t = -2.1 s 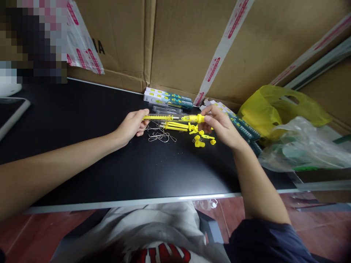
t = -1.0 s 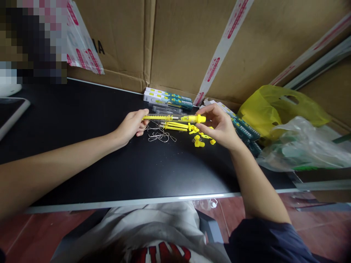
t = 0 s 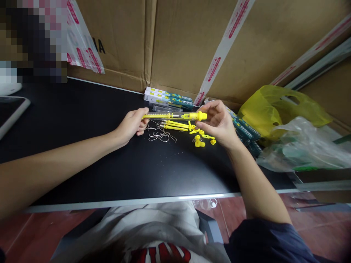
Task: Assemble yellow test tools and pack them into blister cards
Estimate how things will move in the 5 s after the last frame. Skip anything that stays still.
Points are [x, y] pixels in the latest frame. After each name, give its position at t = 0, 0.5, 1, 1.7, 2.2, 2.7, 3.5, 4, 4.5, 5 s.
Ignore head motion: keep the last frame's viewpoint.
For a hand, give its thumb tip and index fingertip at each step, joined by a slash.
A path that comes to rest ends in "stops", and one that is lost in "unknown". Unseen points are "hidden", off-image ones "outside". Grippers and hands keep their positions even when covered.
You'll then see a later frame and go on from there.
yellow and clear test tool: [174, 116] [174, 116] [174, 115] [174, 117] [174, 117] [175, 118] [170, 114] [174, 110] stops
left hand: [148, 111]/[145, 120] [148, 111]/[145, 120] [147, 110]/[145, 119] [148, 111]/[145, 119] [148, 111]/[145, 120] [153, 109]/[151, 125] [147, 104]/[144, 107] [150, 102]/[144, 104] [149, 100]/[144, 104] [152, 102]/[143, 104]
right hand: [197, 125]/[206, 112] [198, 124]/[202, 113] [204, 116]/[204, 116] [204, 115]/[202, 122] [200, 121]/[200, 115] [199, 123]/[201, 115] [195, 124]/[201, 116] [199, 120]/[204, 112] [197, 122]/[203, 114] [199, 118]/[204, 113]

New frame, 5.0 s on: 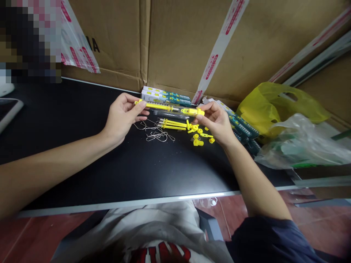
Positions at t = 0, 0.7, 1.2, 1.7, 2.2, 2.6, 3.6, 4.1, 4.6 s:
left hand: [149, 102]/[139, 103] [146, 101]/[132, 103] [145, 101]/[135, 105] [145, 102]/[135, 105] [146, 102]/[136, 106] [146, 102]/[136, 105] [145, 102]/[141, 103] [146, 101]/[138, 103] [146, 100]/[133, 103]

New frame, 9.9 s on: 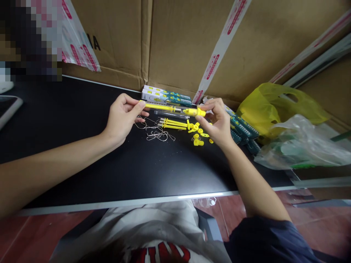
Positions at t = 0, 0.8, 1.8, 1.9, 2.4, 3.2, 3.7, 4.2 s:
left hand: [146, 102]/[136, 105] [147, 102]/[136, 105] [147, 101]/[138, 106] [147, 101]/[139, 106] [146, 101]/[138, 106] [145, 102]/[138, 105] [146, 101]/[138, 106] [145, 98]/[145, 102]

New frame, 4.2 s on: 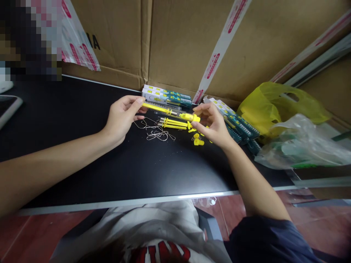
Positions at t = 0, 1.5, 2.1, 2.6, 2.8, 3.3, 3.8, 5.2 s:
left hand: [145, 98]/[145, 101] [145, 98]/[134, 104] stops

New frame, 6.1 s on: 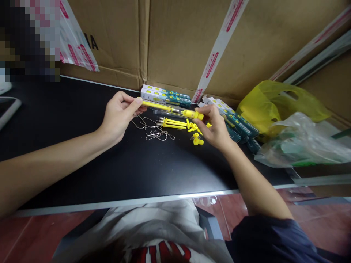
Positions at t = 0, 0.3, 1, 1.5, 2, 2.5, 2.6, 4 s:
yellow and clear test tool: [169, 109] [168, 110] [165, 116] [164, 112] [164, 110] [164, 113] [163, 117] [167, 107]
left hand: [144, 98]/[133, 103] [143, 98]/[134, 102] [140, 104]/[138, 108] [136, 100]/[133, 104] [136, 99]/[130, 102] [141, 105]/[145, 107] [149, 112]/[150, 115] [141, 94]/[131, 98]
right hand: [194, 121]/[192, 111] [192, 123]/[193, 113] [187, 129]/[194, 122] [190, 126]/[194, 121] [189, 123]/[192, 119] [188, 123]/[192, 117] [188, 123]/[189, 116] [188, 122]/[196, 114]

